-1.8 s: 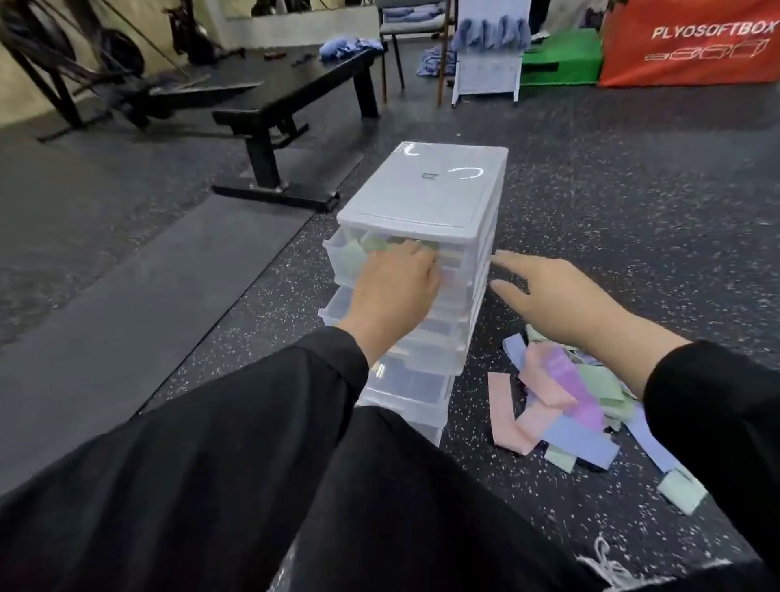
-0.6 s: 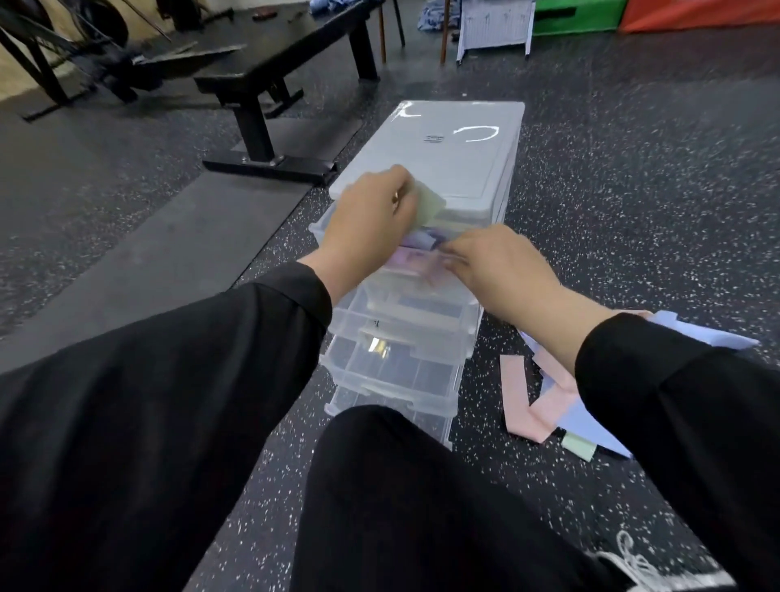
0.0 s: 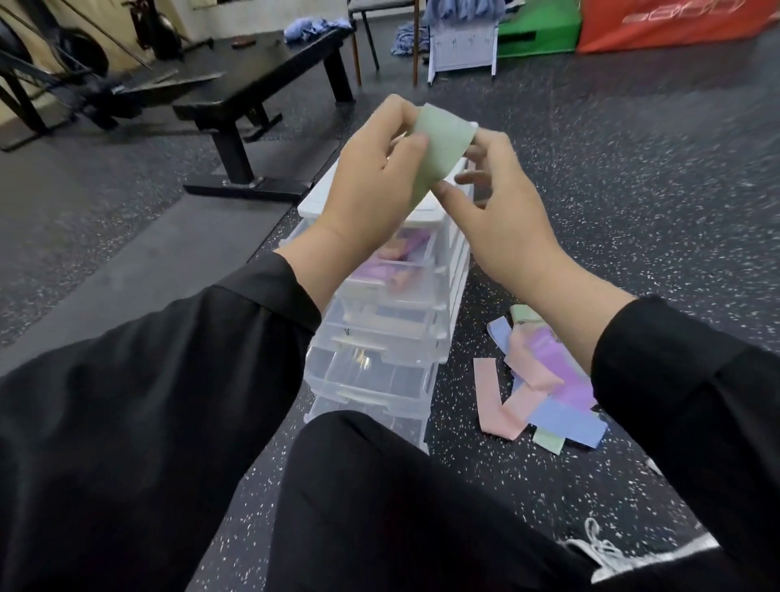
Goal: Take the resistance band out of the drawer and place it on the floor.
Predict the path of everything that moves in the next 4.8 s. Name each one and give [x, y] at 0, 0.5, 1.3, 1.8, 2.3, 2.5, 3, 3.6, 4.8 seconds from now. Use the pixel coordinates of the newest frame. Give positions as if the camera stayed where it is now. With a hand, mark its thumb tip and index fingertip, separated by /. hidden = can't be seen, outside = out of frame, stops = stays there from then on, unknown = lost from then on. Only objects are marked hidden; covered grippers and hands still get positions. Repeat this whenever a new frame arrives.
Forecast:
bunch of light green resistance bands: [439, 146] [471, 175] [619, 235] [600, 314] [560, 390] stops
purple resistance band: [388, 262] [388, 262] [388, 262] [388, 262] [388, 262] [388, 262] [382, 246] [371, 248] [447, 108]
pink resistance band: [394, 250] [394, 250] [394, 250] [394, 250] hidden hidden hidden hidden [445, 172]
left hand: [409, 144]/[422, 149] [510, 111]/[489, 89] [646, 170]/[649, 189] [633, 245]/[650, 262] [401, 240]/[401, 253] [345, 241]/[343, 254] [364, 245]/[351, 260] [359, 241]/[338, 257] [401, 168]/[403, 154]
right hand: [436, 183]/[451, 142] [537, 141]/[520, 143] [691, 167]/[681, 161] [690, 270]/[681, 266] [573, 268]/[561, 260] [446, 235]/[433, 232] [365, 266]/[382, 268] [352, 259]/[380, 272] [472, 79]/[470, 54]

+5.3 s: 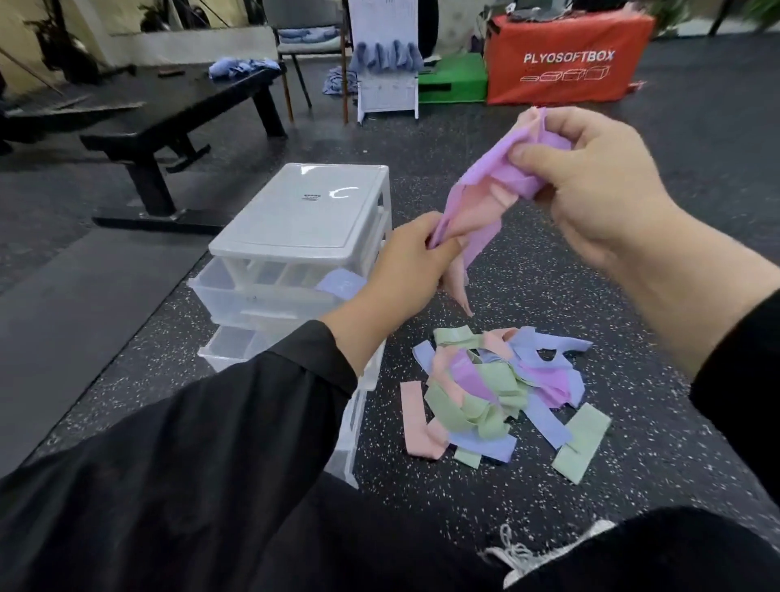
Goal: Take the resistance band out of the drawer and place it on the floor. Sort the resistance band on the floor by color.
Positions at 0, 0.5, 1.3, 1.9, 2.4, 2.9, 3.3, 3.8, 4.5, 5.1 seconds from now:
light green resistance band: [581, 443] [581, 443] [581, 443] [581, 452] [574, 361] [533, 393] [531, 391] [554, 395] stops
purple resistance band: [485, 186] [527, 320] [501, 380] stops
purple resistance band: [481, 207] [522, 324] [492, 385] stops
pink resistance band: [473, 226] [486, 362] [464, 407] stops
light blue resistance band: [342, 284] [471, 413] stops
left hand: [461, 242]/[460, 250] [497, 340]/[496, 334] [462, 455]/[466, 424] [497, 443]/[498, 415] [497, 411]/[500, 398] [503, 386]/[512, 395] [517, 372]/[525, 381] [552, 366]/[558, 362] [502, 440]/[499, 433] [504, 403]/[500, 409]
right hand: [507, 155]/[509, 133] [549, 314]/[545, 291] [581, 425]/[580, 415] [600, 425]/[594, 421] [591, 354]/[592, 363] [541, 382]/[533, 385] [543, 382]/[539, 366] [560, 371]/[549, 361] [567, 385]/[555, 386] [568, 382]/[556, 380]

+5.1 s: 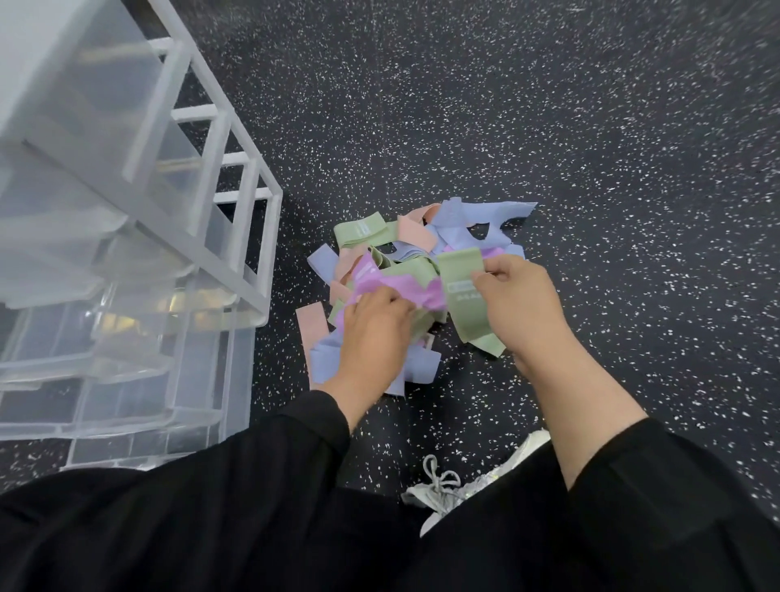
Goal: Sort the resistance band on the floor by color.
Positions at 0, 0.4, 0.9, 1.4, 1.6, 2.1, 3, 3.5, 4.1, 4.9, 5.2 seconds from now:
light green resistance band: [467, 299] [468, 299] [450, 316] [472, 295] [466, 290] [468, 421] [365, 480] [652, 215] [702, 300] [623, 329] [623, 329]
light green resistance band: [422, 322] [382, 284] [421, 335] [388, 289] [373, 285] [384, 482] [350, 454] [639, 213] [701, 300] [623, 329] [623, 329]
left hand: [409, 314]/[407, 321] [367, 263]/[385, 279] [413, 281]/[419, 266] [373, 244]/[392, 262] [370, 217]/[376, 213] [367, 253]/[357, 255] unknown
right hand: [483, 275]/[465, 276] [482, 263]/[471, 258] [461, 278]/[447, 275] [495, 249]/[477, 242] [500, 233]/[476, 229] [489, 247]/[431, 243] [381, 341]/[345, 335] [631, 218]/[599, 254] [724, 337]/[720, 315] [472, 306]/[466, 289] [410, 354]/[391, 325]

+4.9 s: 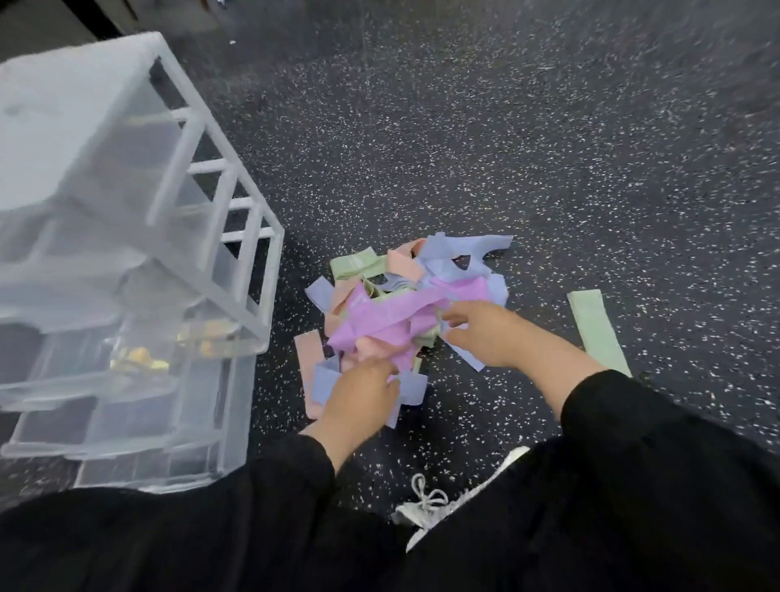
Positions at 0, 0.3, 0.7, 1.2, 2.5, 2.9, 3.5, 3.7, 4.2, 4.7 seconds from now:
purple resistance band: [388, 317] [388, 317] [388, 317] [371, 330] [351, 318] [362, 322] [357, 321] [360, 324] [397, 286] [401, 309]
purple resistance band: [388, 317] [388, 317] [388, 317] [378, 328] [369, 327] [378, 332] [372, 331] [372, 332] [351, 306] [368, 316]
left hand: [392, 379]/[394, 375] [344, 401]/[350, 387] [345, 380]/[337, 350] [346, 341]/[350, 333] [314, 300]/[318, 284] [342, 307]/[341, 287] [338, 291]/[341, 295] [342, 292]/[337, 294] [302, 277]/[310, 269] [350, 291]/[353, 298]
right hand: [446, 329]/[443, 315] [394, 376]/[377, 350] [381, 342]/[379, 316] [401, 348]/[392, 323] [359, 297]/[358, 296] [369, 284]/[360, 287] [362, 295]/[344, 281] [354, 293]/[346, 293] [402, 244]/[395, 249] [403, 289]/[400, 299]

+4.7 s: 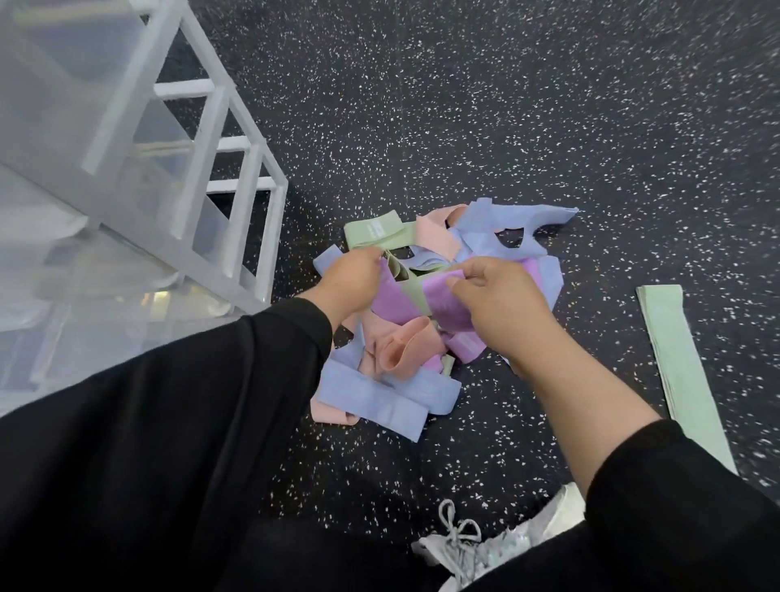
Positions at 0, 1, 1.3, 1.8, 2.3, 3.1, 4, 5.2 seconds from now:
purple resistance band: [450, 305] [459, 381] hidden hidden hidden [743, 393] [683, 412] [683, 412]
purple resistance band: [395, 299] [439, 337] [487, 496] hidden hidden [716, 388] [683, 412] [683, 412]
left hand: [374, 267]/[378, 276] [449, 266]/[460, 261] [509, 234]/[507, 239] unknown
right hand: [454, 279]/[448, 291] [473, 246]/[443, 240] [541, 229]/[478, 213] unknown

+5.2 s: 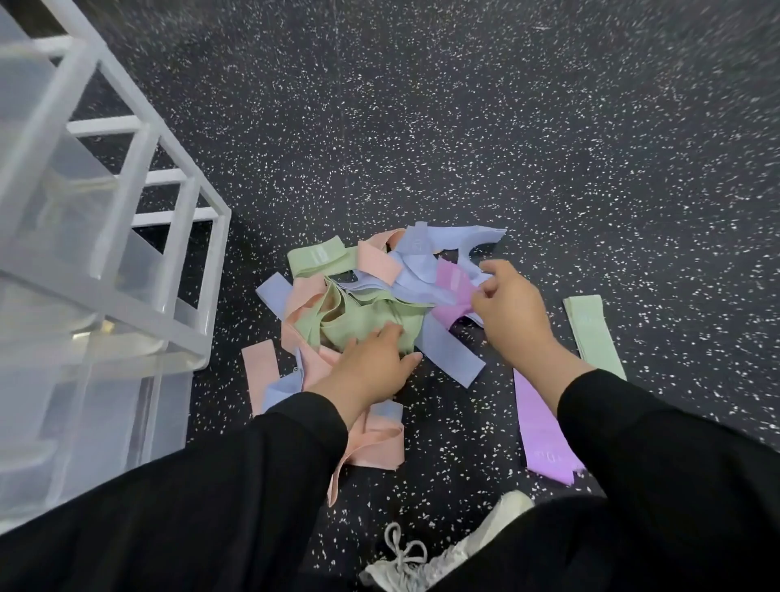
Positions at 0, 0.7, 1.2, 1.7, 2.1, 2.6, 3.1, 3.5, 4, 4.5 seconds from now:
bunch of light green resistance bands: [366, 317] [366, 317] [366, 317] [366, 317] [366, 317] [366, 317] [366, 317] [366, 317] [360, 327] [340, 319]
purple resistance band: [453, 293] [400, 413] [398, 372] [580, 309] [572, 375] [520, 356] stops
left hand: [416, 351]/[400, 328] [415, 318]/[432, 340] [378, 292]/[430, 295] [542, 201]/[550, 199] [562, 283]/[573, 285] [423, 362]/[430, 362] [302, 372]/[308, 363] [313, 291]/[319, 278] [341, 287]/[325, 298] [300, 279]/[312, 283]
right hand: [486, 291]/[479, 271] [413, 399]/[384, 375] [416, 395]/[415, 345] [589, 374]/[580, 372] [572, 426]/[571, 417] [472, 344]/[470, 329] [371, 358]/[368, 323] [372, 343]/[368, 301] [375, 341]/[370, 321] [346, 325]/[356, 303]

